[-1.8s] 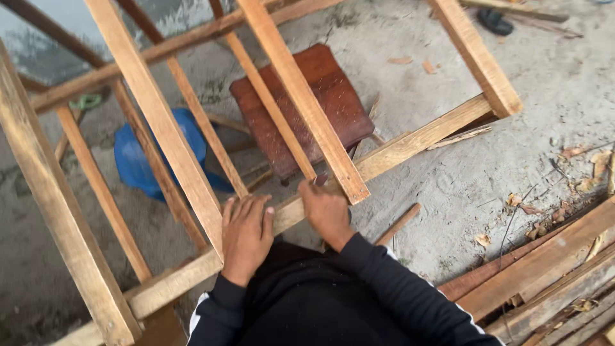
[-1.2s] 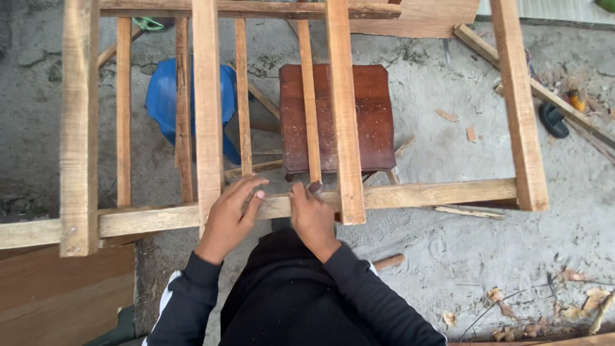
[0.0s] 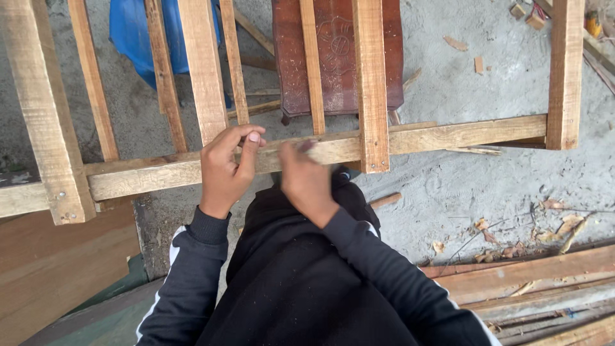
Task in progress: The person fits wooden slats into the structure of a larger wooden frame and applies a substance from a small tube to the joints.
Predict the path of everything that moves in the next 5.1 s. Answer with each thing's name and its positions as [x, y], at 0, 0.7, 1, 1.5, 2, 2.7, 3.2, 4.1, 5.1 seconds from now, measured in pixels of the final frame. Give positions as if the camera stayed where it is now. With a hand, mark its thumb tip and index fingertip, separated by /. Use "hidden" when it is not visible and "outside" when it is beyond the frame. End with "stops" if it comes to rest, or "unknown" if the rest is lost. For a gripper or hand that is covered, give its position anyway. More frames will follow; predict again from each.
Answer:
small folded piece of dark sandpaper: [307, 146] [314, 147] [404, 117] [401, 126] [425, 123] [460, 115] [457, 114] [457, 116] [425, 126]
left hand: [257, 134]/[262, 128] [274, 132]/[279, 123] [375, 122]/[382, 102] [396, 126]/[394, 101] [352, 137]/[349, 125] [408, 121]/[404, 102] [413, 112]/[399, 109] [418, 109]/[415, 109] [348, 125]/[347, 116]
right hand: [291, 155]/[291, 153] [314, 159]/[317, 155] [386, 130]/[389, 129] [378, 148]/[381, 135] [399, 139]/[409, 117] [443, 127]/[453, 110] [441, 145]/[443, 118] [449, 129]/[445, 119] [431, 123]/[427, 127]

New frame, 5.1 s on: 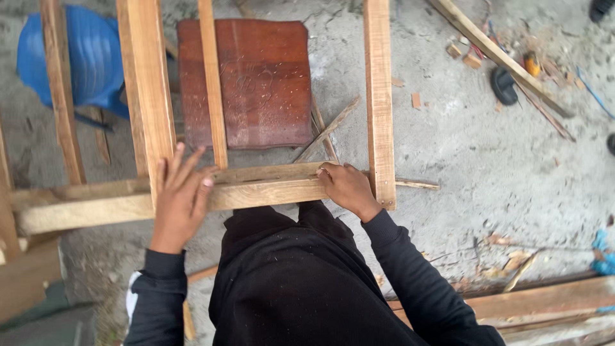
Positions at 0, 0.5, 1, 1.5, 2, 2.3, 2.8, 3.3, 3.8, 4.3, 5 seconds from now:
small folded piece of dark sandpaper: [324, 173] [307, 166] [291, 165] [276, 164] [260, 164] [306, 160] [300, 180] [274, 170] [280, 169] [263, 168] [328, 161]
left hand: [215, 177]/[223, 167] [215, 170]/[220, 159] [204, 167]/[211, 158] [206, 161]/[209, 159] [204, 162]/[205, 160] [204, 163]/[205, 162] [199, 172]/[198, 171] [196, 172]/[200, 172] [194, 174]/[202, 167] [195, 171]/[203, 165] [197, 178]/[203, 171]
right hand: [327, 171]/[329, 173] [296, 171]/[298, 170] [293, 165]/[300, 174] [272, 166]/[278, 172] [247, 169]/[262, 173] [296, 164]/[306, 166] [285, 180]/[294, 178] [275, 171]/[288, 182] [273, 168]/[279, 175] [259, 165]/[267, 173] [332, 156]/[335, 162]

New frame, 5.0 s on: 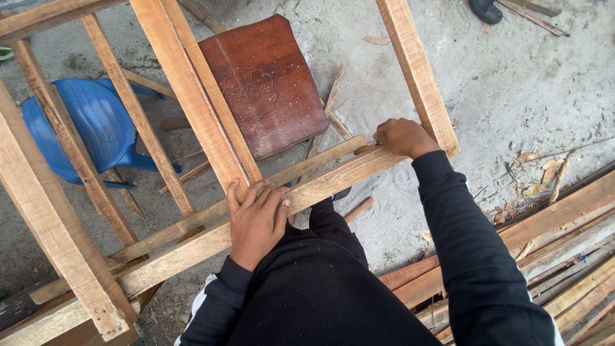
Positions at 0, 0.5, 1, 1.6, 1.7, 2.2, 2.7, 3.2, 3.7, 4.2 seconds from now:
small folded piece of dark sandpaper: [377, 140] [334, 164] [291, 187] [282, 187] [289, 186] [283, 187] [315, 172] [345, 157] [338, 163] [330, 169]
left hand: [286, 198]/[285, 190] [286, 199]/[283, 192] [285, 198]/[283, 193] [281, 191]/[283, 176] [283, 192]/[285, 177] [283, 192]/[284, 181] [289, 196]/[287, 184] [295, 200]/[292, 198] [295, 199]/[290, 196] [293, 198]/[288, 192]
right hand: [380, 135]/[382, 139] [348, 150]/[359, 164] [290, 181]/[296, 184] [283, 188]/[293, 195] [289, 186]/[297, 194] [289, 187]/[290, 191] [308, 182]/[315, 185] [336, 167]/[339, 173] [342, 173]/[341, 169] [325, 192]/[326, 171]

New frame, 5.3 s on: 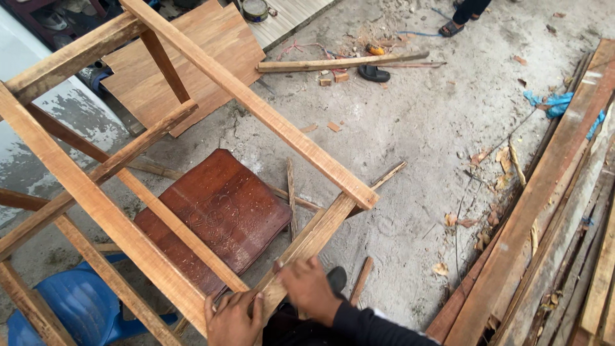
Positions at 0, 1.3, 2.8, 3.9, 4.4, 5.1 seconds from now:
small folded piece of dark sandpaper: [279, 266] [284, 269] [280, 278] [306, 247] [328, 221] [317, 232]
left hand: [259, 294]/[256, 288] [259, 292]/[258, 293] [262, 296]/[260, 292] [264, 294]/[262, 289] [276, 295]/[272, 273] [299, 261]/[292, 250]
right hand: [285, 278]/[285, 274] [284, 272]/[290, 272] [279, 286]/[285, 283] [304, 250]/[312, 252] [321, 231]/[325, 233] [316, 244]/[322, 241]

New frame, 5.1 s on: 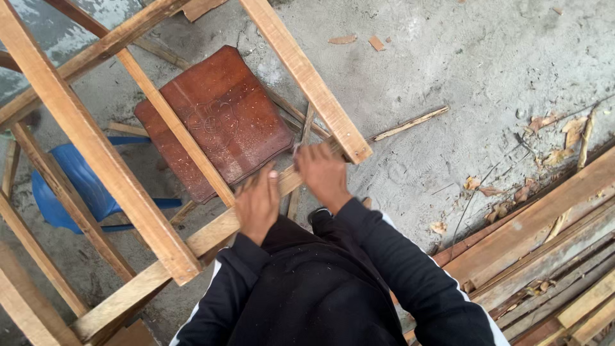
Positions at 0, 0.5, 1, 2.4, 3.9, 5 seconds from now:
small folded piece of dark sandpaper: [298, 152] [338, 130] [344, 136] [310, 94] [325, 88] [343, 114]
left hand: [273, 176]/[270, 164] [281, 169]/[277, 174] [334, 152]/[331, 141] [366, 149]/[344, 148] [379, 153]/[376, 155] [390, 174]/[385, 166]
right hand: [295, 164]/[301, 162] [335, 145]/[344, 144] [355, 130]/[357, 123] [315, 105]/[316, 98] [329, 88]/[320, 90] [354, 114]/[338, 124]

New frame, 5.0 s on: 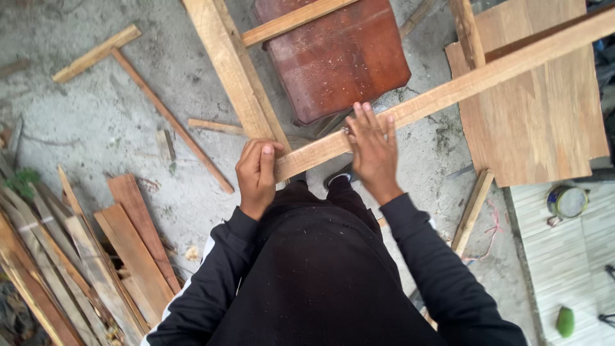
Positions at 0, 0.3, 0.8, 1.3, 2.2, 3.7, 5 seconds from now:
left hand: [267, 147]/[277, 149] [277, 146]/[288, 147] [304, 154]/[305, 145] [299, 151]/[301, 143] [300, 151]/[302, 148] [370, 168]/[364, 158] [342, 160]/[339, 147]
right hand: [343, 140]/[338, 120] [327, 158]/[311, 140] [356, 133]/[360, 109] [405, 117]/[408, 99] [329, 156]/[332, 137] [422, 158]/[422, 137] [382, 152]/[374, 135]

